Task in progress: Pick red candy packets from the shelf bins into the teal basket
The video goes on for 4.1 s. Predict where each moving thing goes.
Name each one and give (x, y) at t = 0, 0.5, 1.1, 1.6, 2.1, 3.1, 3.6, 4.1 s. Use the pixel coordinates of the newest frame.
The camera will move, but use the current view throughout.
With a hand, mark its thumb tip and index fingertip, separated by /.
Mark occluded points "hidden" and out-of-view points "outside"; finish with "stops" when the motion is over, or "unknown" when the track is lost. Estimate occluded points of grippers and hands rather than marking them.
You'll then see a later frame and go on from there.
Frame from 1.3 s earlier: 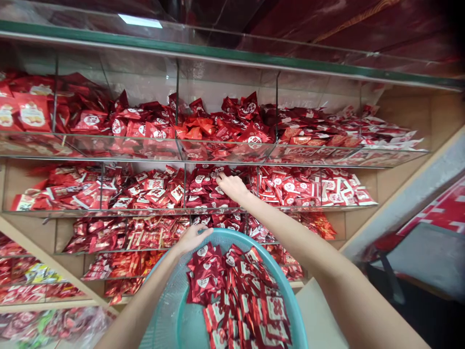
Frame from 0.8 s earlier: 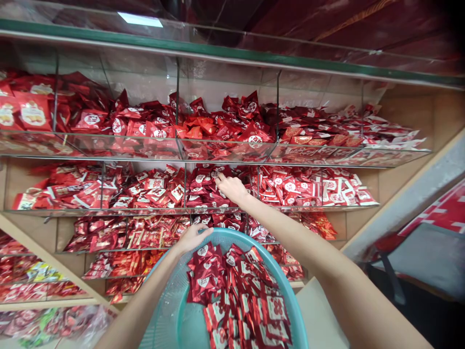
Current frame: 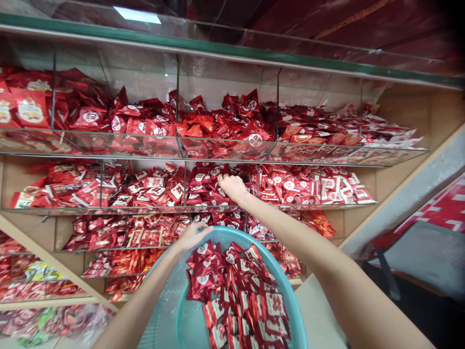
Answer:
dark red candy packet with white logo: hidden hidden (223, 172) (228, 242) (220, 240) (228, 251) (226, 251) hidden
right hand: (224, 181)/(222, 178) (220, 175)/(223, 172) (232, 174)/(230, 173) (236, 234)/(234, 234) (231, 239)/(227, 236) (240, 246)/(231, 241) (237, 248)/(230, 247) unknown

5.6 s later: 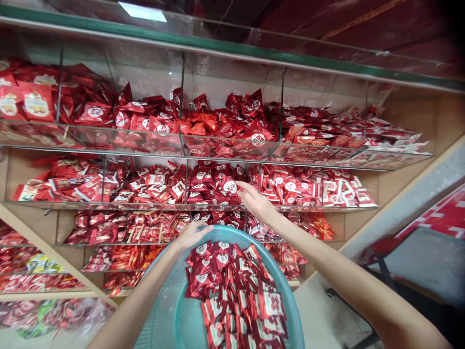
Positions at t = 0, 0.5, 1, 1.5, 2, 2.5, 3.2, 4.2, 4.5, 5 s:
dark red candy packet with white logo: (230, 187) (216, 240) (217, 232) (219, 233) (218, 240) (216, 239) hidden hidden hidden hidden
left hand: (211, 228)/(210, 230) (208, 221)/(208, 230) (213, 235)/(211, 239) (211, 234)/(209, 237) (210, 236)/(208, 239) (213, 229)/(213, 235) (214, 230)/(212, 236) (225, 240)/(221, 240) (228, 190)/(228, 191) (226, 191)/(227, 182)
right hand: (242, 200)/(236, 198) (231, 240)/(224, 241) (229, 236)/(226, 237) (233, 240)/(227, 241) (219, 231)/(210, 229) (224, 235)/(219, 229) unknown

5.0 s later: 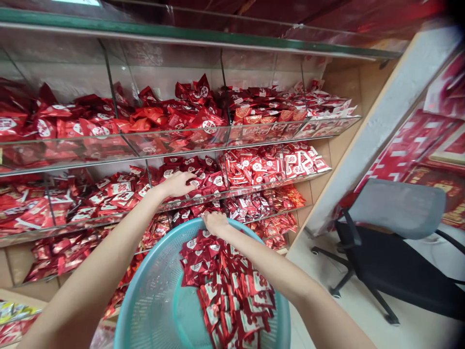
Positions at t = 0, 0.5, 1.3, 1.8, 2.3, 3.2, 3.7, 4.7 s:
dark red candy packet with white logo: hidden (194, 175) (190, 242) (190, 244) (192, 238) hidden hidden hidden
dark red candy packet with white logo: hidden hidden hidden hidden hidden (189, 186) (185, 185) (208, 257)
left hand: (196, 186)/(197, 177) (195, 178)/(197, 168) (189, 236)/(187, 231) (185, 241)/(183, 240) (190, 243)/(189, 238) (198, 195)/(200, 190) (188, 186)/(191, 187) (197, 258)/(199, 259)

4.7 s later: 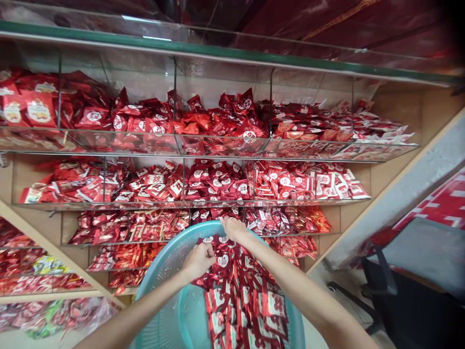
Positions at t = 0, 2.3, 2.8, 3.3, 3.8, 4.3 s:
teal plastic basket: (216, 298) (205, 304) (200, 292) (195, 296) (193, 297) (196, 300)
left hand: (212, 258)/(213, 260) (164, 247)/(164, 239) (202, 227)/(195, 230) (198, 231)/(191, 235) stops
right hand: (221, 219)/(224, 223) (225, 226)/(227, 232) (211, 224)/(214, 229) (217, 220)/(218, 225) (240, 192)/(238, 192) (237, 184)/(240, 185)

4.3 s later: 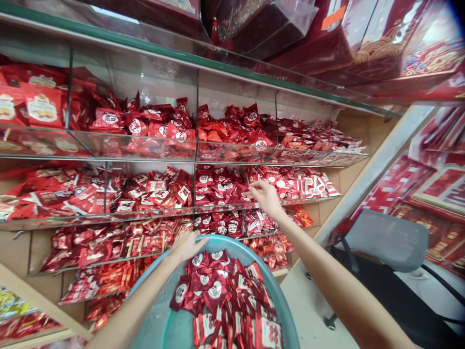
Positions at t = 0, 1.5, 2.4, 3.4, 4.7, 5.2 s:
teal plastic basket: (213, 307) (214, 303) (208, 292) (217, 309) (216, 312) (215, 307)
dark red candy packet with white logo: (247, 194) (201, 252) hidden hidden hidden hidden
dark red candy packet with white logo: hidden hidden hidden (231, 213) (224, 250) (223, 248)
left hand: (208, 237)/(200, 239) (203, 229)/(202, 236) (204, 227)/(201, 236) (211, 236)/(206, 238) stops
right hand: (249, 186)/(250, 187) (206, 253)/(201, 251) (240, 177)/(236, 177) (240, 223)/(235, 222) (232, 250)/(230, 252) (231, 248)/(228, 248)

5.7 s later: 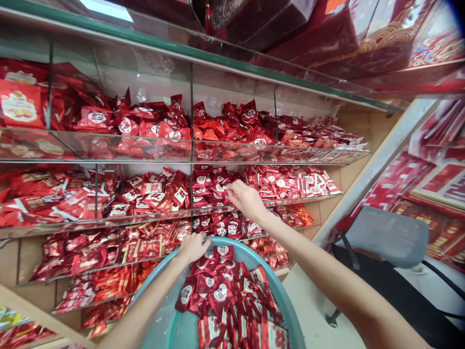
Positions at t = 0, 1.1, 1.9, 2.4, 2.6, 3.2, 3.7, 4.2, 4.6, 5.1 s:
teal plastic basket: (218, 309) (218, 315) (216, 324) (215, 324) (215, 325) (215, 326) (213, 325) (213, 323) (215, 321) (219, 315)
dark red candy packet with white logo: hidden (236, 179) (220, 276) (222, 256) (221, 256) (219, 259) (222, 271) (221, 275) (220, 275) (225, 279)
left hand: (211, 237)/(206, 239) (211, 238)/(205, 240) (212, 239)/(206, 241) (211, 243)/(209, 252) (214, 252)/(210, 255) (213, 253)/(210, 257) (214, 249)/(208, 255) (216, 247)/(208, 257) (215, 248)/(208, 257) (220, 248)/(212, 257)
right hand: (230, 192)/(227, 191) (242, 180)/(238, 178) (228, 269)/(227, 275) (230, 250)/(230, 253) (227, 251)/(228, 253) (227, 255)/(229, 257) (227, 265)/(230, 267) (229, 269)/(229, 266) (226, 247)/(230, 248) (207, 171)/(206, 167)

